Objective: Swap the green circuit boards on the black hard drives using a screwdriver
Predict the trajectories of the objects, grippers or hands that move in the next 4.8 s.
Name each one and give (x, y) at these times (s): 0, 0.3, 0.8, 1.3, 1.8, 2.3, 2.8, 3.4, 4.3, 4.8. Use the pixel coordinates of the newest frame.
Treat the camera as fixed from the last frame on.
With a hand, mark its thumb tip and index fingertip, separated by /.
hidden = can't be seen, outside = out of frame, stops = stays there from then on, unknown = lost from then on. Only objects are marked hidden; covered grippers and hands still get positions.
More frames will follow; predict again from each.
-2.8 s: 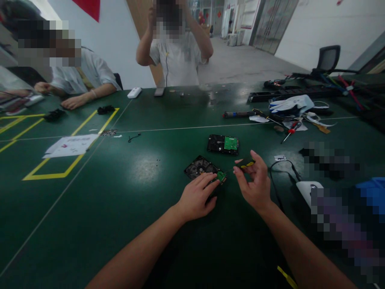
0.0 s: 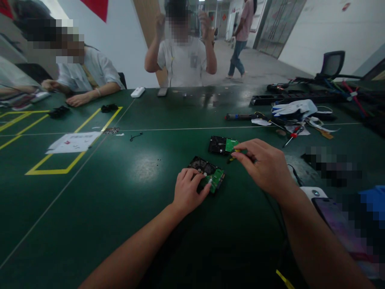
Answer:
left hand: (208, 184)/(205, 177) (205, 182)/(205, 176) (199, 178)/(200, 178) stops
right hand: (236, 154)/(235, 151) (232, 157)/(239, 158) (240, 157)/(225, 152) (236, 157)/(233, 155) (237, 157)/(227, 153) (233, 158)/(238, 157) (239, 156)/(227, 153) (238, 156)/(228, 151) (241, 156)/(226, 151) (235, 156)/(236, 155)

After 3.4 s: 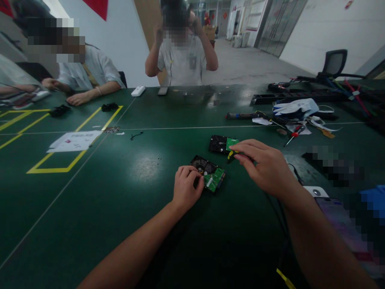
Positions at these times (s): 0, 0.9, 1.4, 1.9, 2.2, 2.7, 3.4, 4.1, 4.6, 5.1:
black hard drive with green circuit board: (207, 173) (207, 173) (207, 173) (207, 173) (207, 174) (207, 173) (205, 173) (202, 168) stops
left hand: (200, 177)/(200, 177) (200, 177)/(200, 177) (200, 177)/(200, 177) (200, 177)/(201, 177) (200, 177)/(200, 178) (206, 183)/(207, 181) (215, 196)/(217, 185) (213, 190)/(216, 180) (212, 190)/(216, 181) (214, 187)/(216, 178)
right hand: (238, 155)/(229, 150) (242, 155)/(226, 150) (236, 155)/(237, 154) (235, 155)/(231, 153) (238, 154)/(227, 150) (241, 154)/(230, 146) (238, 152)/(233, 150) (237, 149)/(230, 146) (236, 150)/(228, 145) (233, 149)/(230, 147)

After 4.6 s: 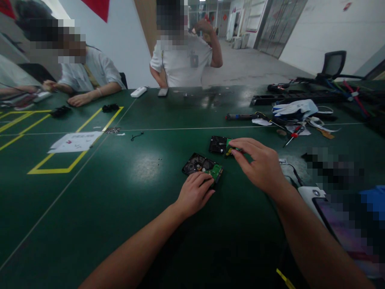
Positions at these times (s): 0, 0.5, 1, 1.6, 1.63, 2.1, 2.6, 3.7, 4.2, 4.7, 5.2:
left hand: (213, 191)/(216, 182) (214, 188)/(216, 179) (210, 184)/(209, 177) (210, 184)/(209, 178) (210, 184)/(209, 178) (210, 184)/(209, 178) (205, 174)/(196, 159) (211, 174)/(198, 160) (212, 174)/(201, 161) (214, 176)/(216, 174) (223, 183)/(220, 177)

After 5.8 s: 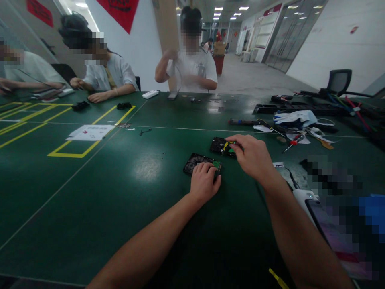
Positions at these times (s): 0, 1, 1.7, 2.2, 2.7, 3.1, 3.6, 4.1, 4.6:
left hand: (219, 177)/(217, 172) (230, 187)/(230, 186) (237, 205)/(232, 186) stops

